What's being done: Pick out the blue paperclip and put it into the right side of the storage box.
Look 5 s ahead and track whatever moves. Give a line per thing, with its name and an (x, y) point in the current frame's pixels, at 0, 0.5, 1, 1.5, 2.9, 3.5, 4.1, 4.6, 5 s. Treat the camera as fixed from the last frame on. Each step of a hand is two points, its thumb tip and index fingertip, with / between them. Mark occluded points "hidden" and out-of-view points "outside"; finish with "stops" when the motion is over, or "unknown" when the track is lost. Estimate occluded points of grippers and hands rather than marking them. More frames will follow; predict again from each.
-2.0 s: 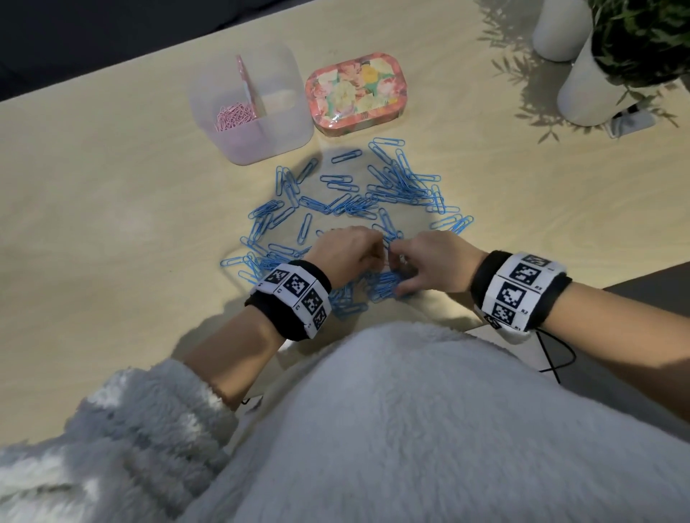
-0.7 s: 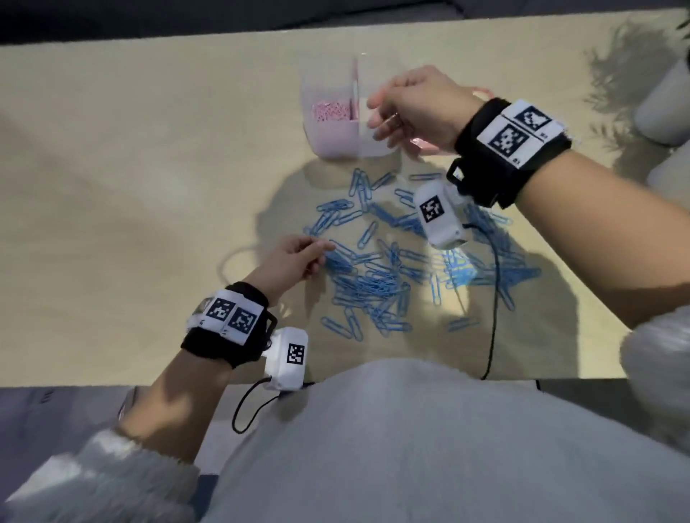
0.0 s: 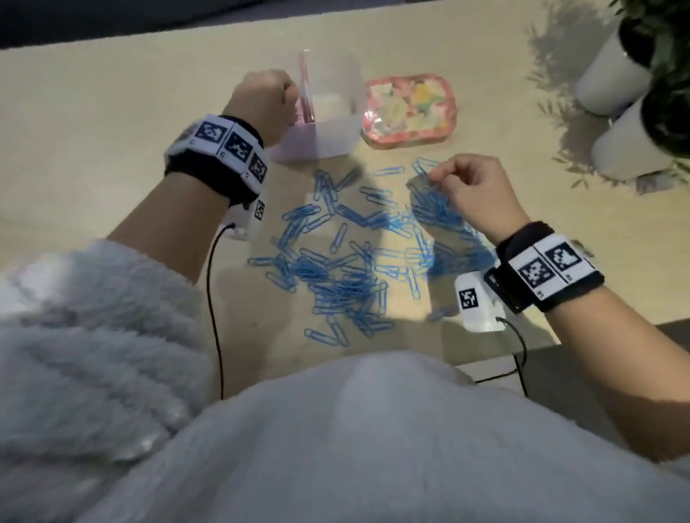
pile of blue paperclips: (361, 253) (380, 250) (384, 250) (364, 243) (368, 253) (368, 253) (358, 244) (338, 247) (338, 251)
left hand: (284, 89)/(286, 96) (358, 295)/(352, 278) (357, 239)/(358, 223) (342, 304)/(336, 268) (311, 191)/(315, 179) (341, 73)/(333, 71) (337, 206)/(322, 173) (315, 236)/(317, 203) (312, 225)/(319, 218)
right hand: (441, 179)/(424, 182) (437, 254)/(423, 237) (437, 287)/(436, 255) (386, 244)/(388, 219) (323, 79)/(339, 60) (452, 147)/(440, 150) (371, 182)/(368, 173) (345, 241)/(358, 212) (363, 212)/(358, 211)

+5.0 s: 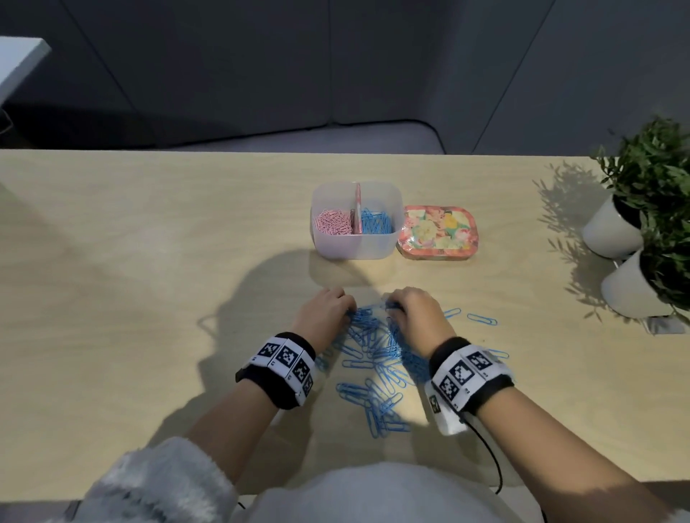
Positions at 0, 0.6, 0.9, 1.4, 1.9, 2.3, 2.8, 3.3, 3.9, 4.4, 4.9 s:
pile of blue paperclips: (373, 347) (382, 359) (382, 359) (382, 359) (382, 359) (382, 359) (382, 359) (382, 359) (382, 359) (410, 359) (398, 363)
left hand: (345, 315)/(352, 310) (347, 283)/(352, 280) (370, 212)/(374, 207) (327, 337)/(332, 312) (308, 348)/(301, 328) (315, 350)/(312, 327) (314, 337)/(309, 331) (338, 298)/(335, 296) (393, 209)/(389, 215) (390, 335)/(382, 321) (386, 350)/(379, 308)
right hand: (393, 312)/(388, 310) (388, 203)/(386, 203) (431, 244)/(418, 238) (390, 289)/(387, 299) (320, 372)/(325, 339) (338, 337)/(330, 336) (368, 275)/(363, 276) (391, 207)/(386, 200) (497, 356)/(506, 334) (441, 324)/(434, 312) (417, 312)/(417, 303)

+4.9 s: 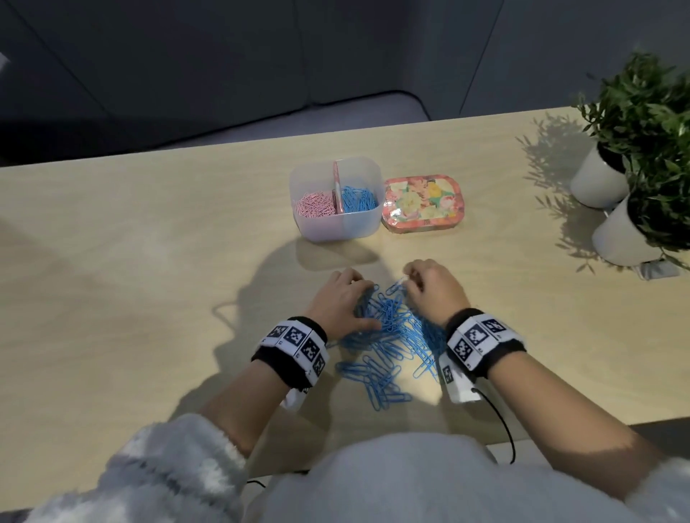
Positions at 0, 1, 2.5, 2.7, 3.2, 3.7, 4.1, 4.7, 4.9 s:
pile of blue paperclips: (388, 336) (384, 348) (387, 344) (379, 331) (364, 333) (375, 335) stops
left hand: (380, 326)/(370, 286) (346, 300)/(348, 293) (385, 401)/(374, 307) (378, 350)/(362, 283) (354, 322)/(363, 296) (343, 305)/(346, 295) (352, 285)/(351, 278) (368, 185)/(359, 178) (360, 247)/(355, 244)
right hand: (408, 285)/(408, 277) (394, 269)/(388, 253) (407, 356)/(404, 314) (393, 321)/(388, 288) (376, 331)/(370, 305) (390, 263)/(396, 262) (363, 184)/(366, 176) (432, 296)/(427, 300) (424, 375)/(438, 331)

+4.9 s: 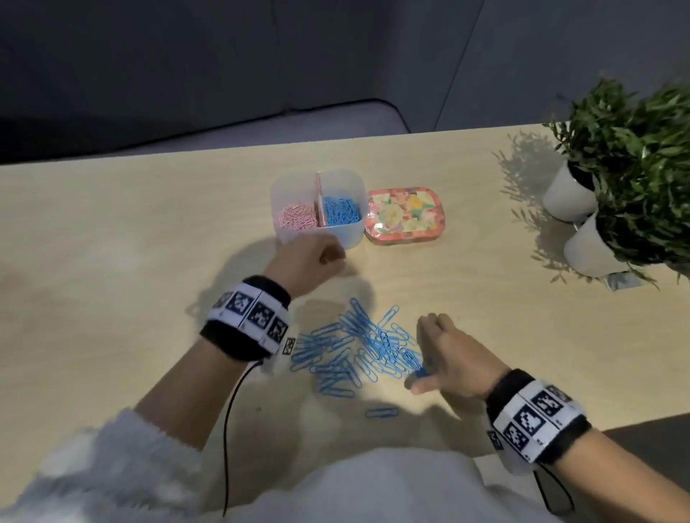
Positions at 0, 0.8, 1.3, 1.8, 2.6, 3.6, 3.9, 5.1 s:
left hand: (344, 262)/(339, 258) (333, 343)/(340, 334) (325, 326)/(329, 322) (335, 237)/(341, 229) (305, 374)/(295, 318) (299, 335)/(298, 327) (295, 331)/(297, 325) (355, 377)/(331, 323)
right hand: (410, 390)/(422, 345) (375, 337)/(369, 333) (369, 236)/(381, 231) (360, 206)/(353, 195) (352, 319)/(370, 301) (351, 258)/(349, 259) (352, 174)/(351, 173) (375, 392)/(397, 346)

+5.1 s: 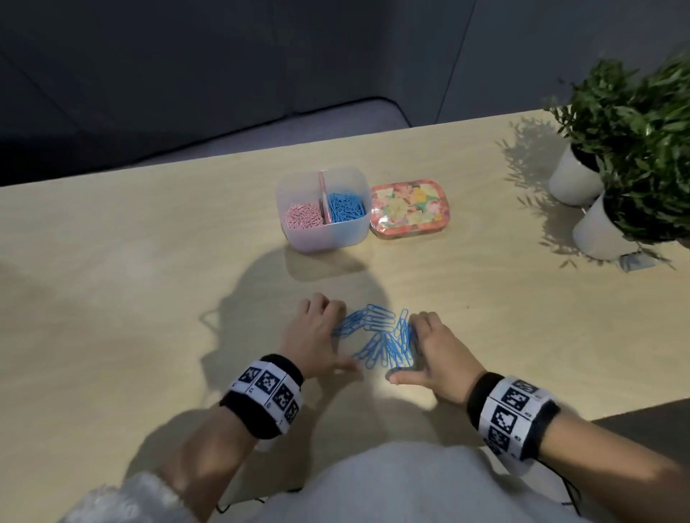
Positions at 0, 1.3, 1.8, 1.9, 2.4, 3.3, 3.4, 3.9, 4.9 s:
left hand: (367, 369)/(341, 318) (330, 317)/(333, 312) (350, 201)/(347, 193) (359, 202)/(353, 191) (346, 319)/(317, 319) (330, 352)/(333, 339) (333, 336)/(330, 340) (328, 314)/(329, 309) (361, 320)/(339, 291)
right hand: (388, 383)/(408, 337) (346, 186)/(348, 192) (416, 279)/(416, 295) (423, 301)/(422, 315) (365, 335)/(389, 318) (403, 316)/(396, 314) (401, 291)/(398, 298) (367, 196)/(356, 198) (372, 375)/(389, 322)

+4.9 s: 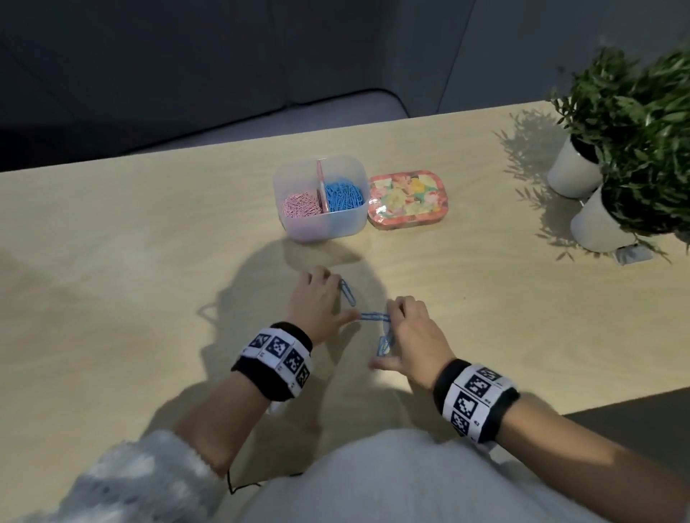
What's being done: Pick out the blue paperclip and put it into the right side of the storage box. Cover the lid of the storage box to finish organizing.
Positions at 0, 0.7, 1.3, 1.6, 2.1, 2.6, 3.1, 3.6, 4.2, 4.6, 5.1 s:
floral box lid: (406, 198) (406, 198) (406, 198) (406, 198) (406, 198) (406, 198) (406, 198) (406, 198) (415, 194) (349, 174) (325, 203)
pile of blue paperclips: (379, 327) (397, 330) (424, 329) (415, 332) (410, 344) (412, 311) (337, 192) (337, 192) (337, 192) (337, 192) hidden
left hand: (359, 309)/(337, 281) (357, 313)/(351, 310) (361, 308)/(371, 311) (405, 328)/(390, 320) (378, 319)/(371, 318) (350, 170)/(351, 162) (292, 198)/(280, 173) (287, 202)/(277, 186) (286, 218)/(276, 203) (281, 217)/(262, 201) (288, 185)/(286, 183)
right hand: (368, 364)/(386, 312) (417, 332)/(405, 329) (453, 308)/(446, 314) (431, 344)/(441, 345) (417, 318)/(431, 330) (412, 324)/(424, 322) (353, 175)/(352, 182) (411, 163)/(427, 150) (432, 174)/(452, 166) (383, 143)/(386, 134) (358, 170)/(357, 183)

